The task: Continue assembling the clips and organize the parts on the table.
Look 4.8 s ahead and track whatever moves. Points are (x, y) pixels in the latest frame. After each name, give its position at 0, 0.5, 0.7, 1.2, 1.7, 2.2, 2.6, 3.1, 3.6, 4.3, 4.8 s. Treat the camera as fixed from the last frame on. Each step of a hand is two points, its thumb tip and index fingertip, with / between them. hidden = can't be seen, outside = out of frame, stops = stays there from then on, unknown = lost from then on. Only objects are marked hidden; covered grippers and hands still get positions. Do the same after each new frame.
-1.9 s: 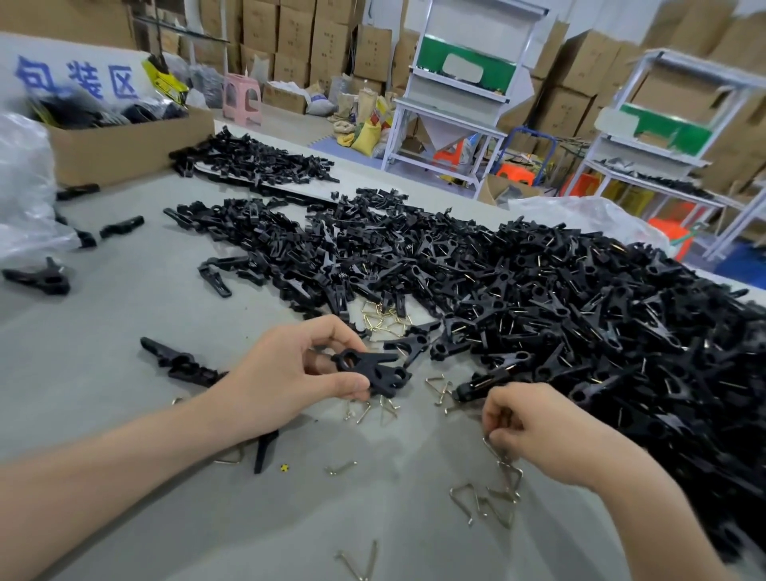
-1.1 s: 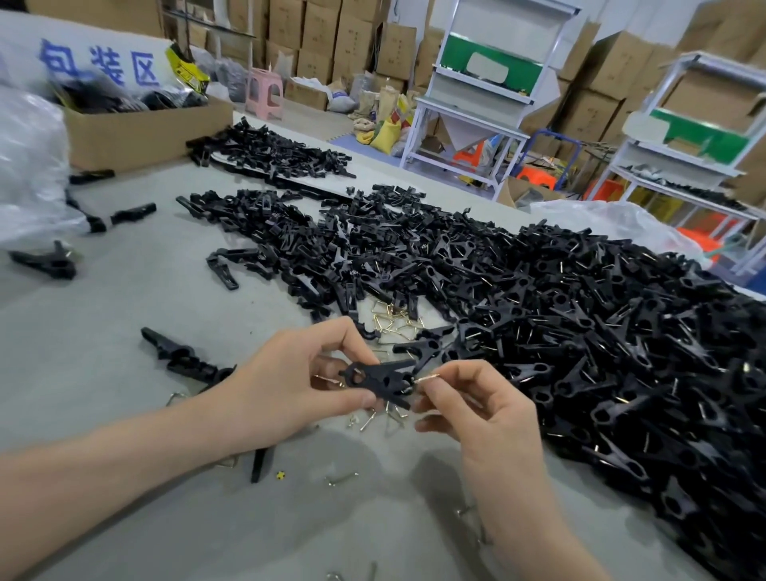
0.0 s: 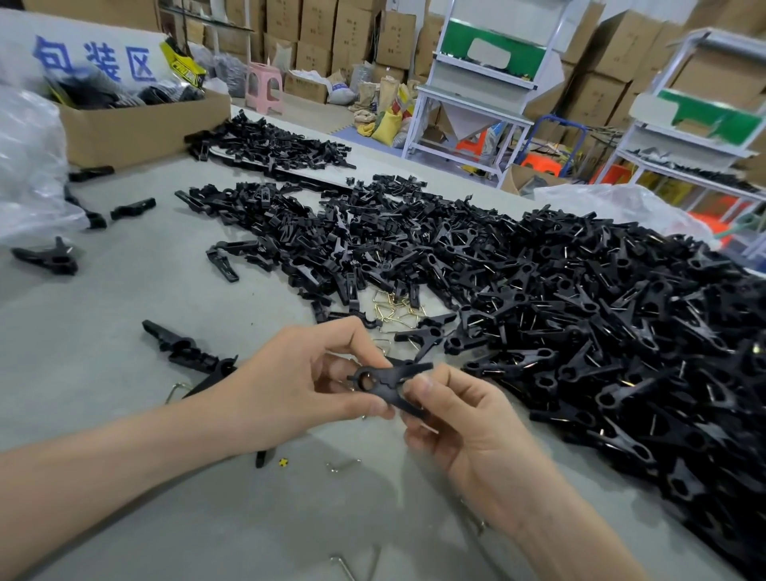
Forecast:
black plastic clip: (390, 382) (397, 394) (399, 395) (390, 394) (417, 378) (385, 357) (361, 352) (358, 354) (413, 326) hidden hidden
metal wire spring: (405, 389) (408, 404) (408, 405) hidden hidden hidden (370, 335) hidden hidden hidden hidden
left hand: (393, 412)/(383, 377) (395, 415)/(406, 382) (390, 415)/(407, 383) (404, 427)/(423, 364) (387, 382)/(416, 319) (382, 366)/(402, 351) (375, 376)/(393, 355) (383, 371)/(404, 346) (361, 338)/(390, 316) (330, 335)/(347, 320) (330, 335)/(348, 335)
right hand: (399, 400)/(425, 411) (414, 405)/(361, 382) (413, 407)/(351, 385) (395, 402)/(356, 378) (403, 375)/(380, 353) (376, 339)/(352, 378) (369, 322)/(328, 353) (367, 331)/(334, 351) (413, 322)/(410, 302) (335, 346)/(340, 323) (348, 332)/(351, 330)

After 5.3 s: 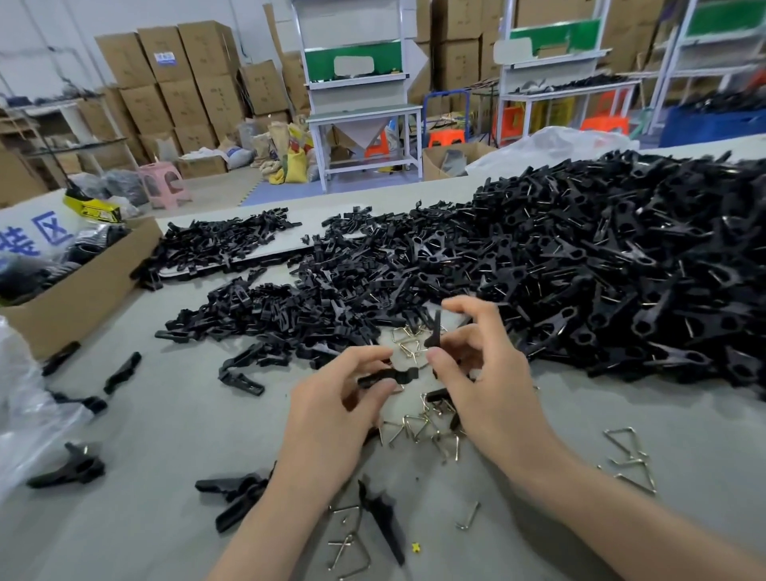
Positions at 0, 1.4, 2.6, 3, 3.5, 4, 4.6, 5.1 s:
black plastic clip half: (388, 377) (390, 373) (400, 387) (389, 372) (405, 385) (406, 386) (420, 386) (434, 399)
black plastic clip half: (434, 332) (423, 351) (398, 370) (386, 356) (401, 365) (401, 366) (417, 368) (430, 381)
metal wire spring: (622, 442) (622, 442) (622, 442) (622, 442) (620, 425) (475, 344) (442, 375) (446, 387)
left hand: (395, 381)/(400, 356) (399, 381)/(390, 386) (417, 406)/(410, 375) (394, 383)/(387, 370) (407, 398)/(392, 373) (410, 400)/(395, 374) (416, 397)/(421, 373) (436, 418)/(433, 388)
right hand: (428, 348)/(430, 312) (412, 367)/(404, 361) (413, 356)/(429, 357) (576, 416)/(590, 407) (610, 450)/(610, 426) (474, 336)/(469, 354) (430, 377)/(445, 407) (439, 379)/(474, 411)

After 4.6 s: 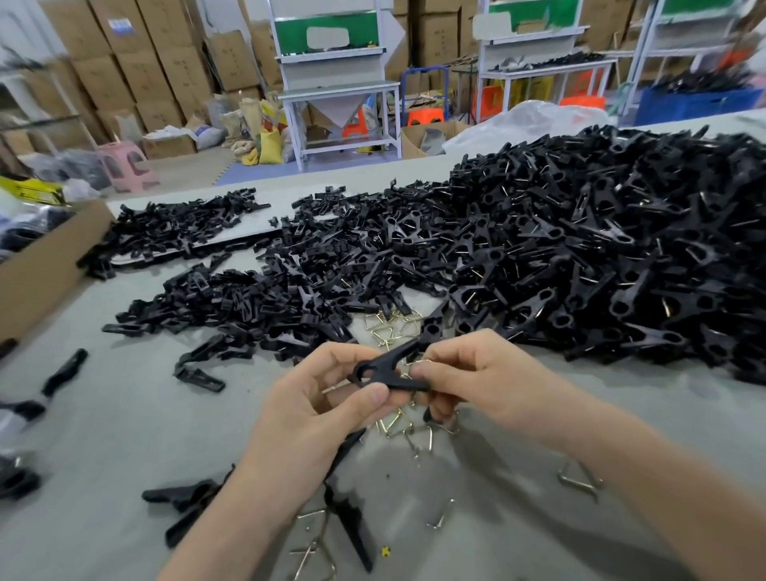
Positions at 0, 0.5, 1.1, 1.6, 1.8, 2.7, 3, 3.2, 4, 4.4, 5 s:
black plastic clip half: (390, 381) (406, 393) (402, 385) (404, 389) (402, 389) (399, 391) (398, 395) (400, 398) (400, 389) (467, 298) hidden
black plastic clip half: (387, 361) (402, 374) (396, 368) (398, 367) (397, 368) (398, 369) (398, 370) (400, 373) (400, 361) (467, 286) hidden
black plastic clip half: (349, 527) (349, 527) (349, 527) (349, 527) (349, 527) (349, 527) (349, 527) (349, 527) (349, 527) (349, 527) (351, 487)
left hand: (386, 393)/(391, 366) (406, 415)/(404, 381) (411, 401)/(399, 367) (408, 407)/(400, 375) (408, 406)/(398, 373) (399, 408)/(395, 373) (405, 413)/(405, 371) (414, 397)/(408, 362) (424, 426)/(411, 342) (335, 358)/(318, 319) (334, 384)/(342, 369)
right hand: (402, 369)/(417, 403) (412, 371)/(449, 404) (412, 364)/(433, 397) (414, 357)/(432, 390) (415, 357)/(448, 393) (417, 382)/(429, 397) (391, 391)/(429, 394) (386, 400)/(384, 381) (398, 360)/(368, 372) (440, 311)/(445, 267) (339, 518)/(310, 437)

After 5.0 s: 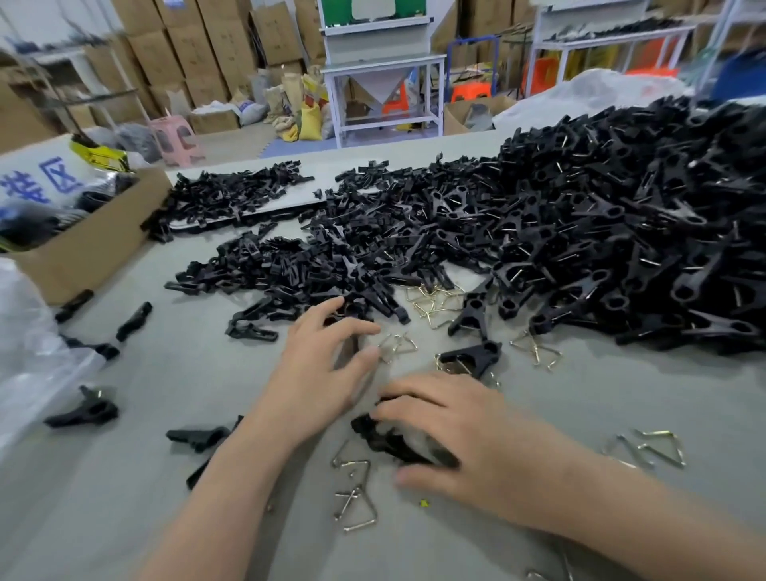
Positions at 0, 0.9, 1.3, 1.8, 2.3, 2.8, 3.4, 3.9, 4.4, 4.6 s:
black plastic clip half: (347, 347) (363, 370) (414, 341) (424, 350) (425, 352) (440, 354) (445, 361) (442, 359) (451, 363) (451, 363)
black plastic clip half: (393, 441) (427, 413) (429, 333) (440, 327) (439, 334) (449, 340) (448, 344) (440, 341) (448, 343) (448, 341)
metal wire spring: hidden hidden hidden (663, 441) (663, 441) (663, 441) (607, 429) (482, 328) (479, 345) (480, 342)
left hand: (377, 348)/(385, 335) (388, 365)/(414, 370) (436, 361)/(435, 347) (434, 346)/(437, 334) (419, 346)/(433, 331) (438, 359)/(434, 327) (445, 372)/(436, 335) (443, 379)/(431, 348) (452, 383)/(438, 356) (460, 381)/(438, 354)
right hand: (381, 467)/(356, 393) (413, 420)/(400, 401) (426, 355)/(424, 341) (438, 346)/(430, 329) (437, 348)/(431, 341) (549, 363)/(561, 361) (601, 458)/(593, 431) (473, 318)/(485, 335) (478, 322)/(479, 353) (481, 318)/(485, 350)

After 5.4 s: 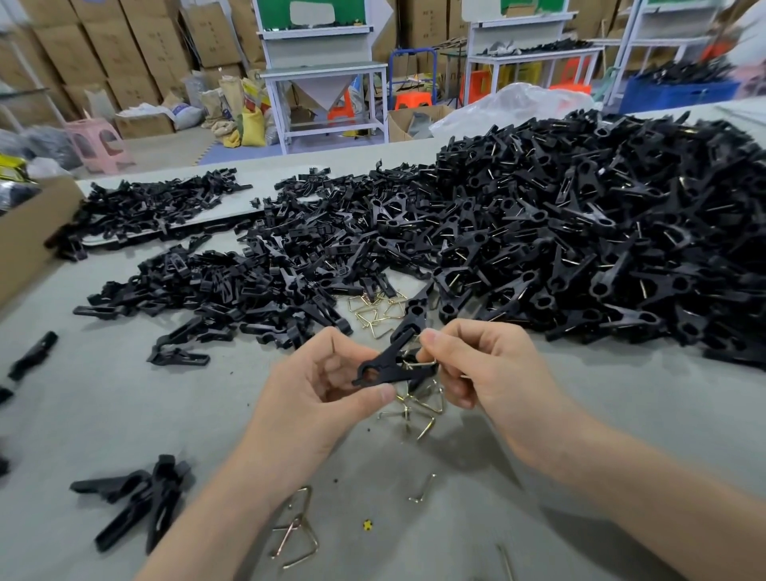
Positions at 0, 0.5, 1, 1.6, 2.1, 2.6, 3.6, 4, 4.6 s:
black plastic clip half: (395, 375) (396, 378) (396, 378) (392, 375) (389, 364) (389, 381) (395, 380) (409, 388) (403, 397)
left hand: (399, 397)/(381, 370) (402, 404)/(389, 373) (409, 401)/(380, 374) (397, 398)/(381, 369) (397, 384)/(381, 351) (402, 389)/(377, 356) (399, 392)/(384, 368) (426, 411)/(411, 363) (393, 399)/(396, 382)
right hand: (416, 332)/(422, 367) (413, 346)/(414, 377) (419, 334)/(417, 364) (421, 335)/(419, 362) (419, 336)/(418, 361) (404, 351)/(424, 381) (413, 346)/(438, 380) (407, 357)/(424, 380) (393, 390)/(364, 372)

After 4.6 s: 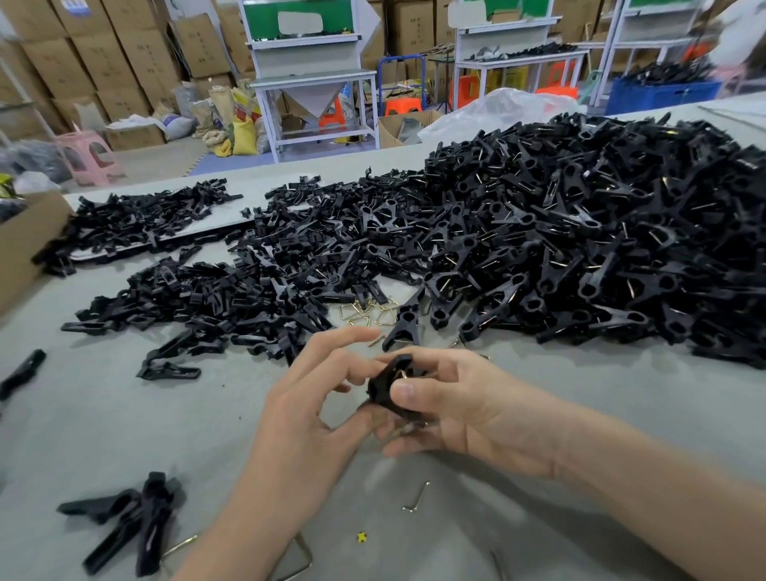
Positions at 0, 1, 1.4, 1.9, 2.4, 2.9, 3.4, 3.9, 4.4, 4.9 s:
black plastic clip half: (395, 405) (462, 283) hidden hidden hidden hidden hidden hidden hidden hidden
black plastic clip half: (390, 373) (465, 262) hidden hidden hidden hidden hidden hidden hidden hidden
black plastic clip half: hidden (300, 376) (292, 374) (335, 400) (346, 359) (352, 377) (381, 390) (383, 390) stops
black plastic clip half: hidden hidden hidden (339, 347) (385, 355) (398, 347) (393, 358) (390, 366) (390, 365) (387, 373)
left hand: (386, 407)/(387, 391) (349, 370)/(343, 315) (326, 385)/(317, 368) (355, 361)/(356, 318) (341, 357)/(344, 326) (352, 372)/(373, 358) (393, 394)/(366, 359) (398, 397)/(369, 331) (390, 394)/(381, 342) (402, 392)/(385, 353)
right hand: (383, 399)/(355, 381) (445, 304)/(453, 232) (438, 330)/(433, 253) (351, 427)/(336, 362) (397, 355)/(398, 349) (400, 364)/(405, 354) (397, 367)/(399, 365) (395, 372)/(400, 375) (398, 368)/(403, 372) (395, 380)/(396, 390)

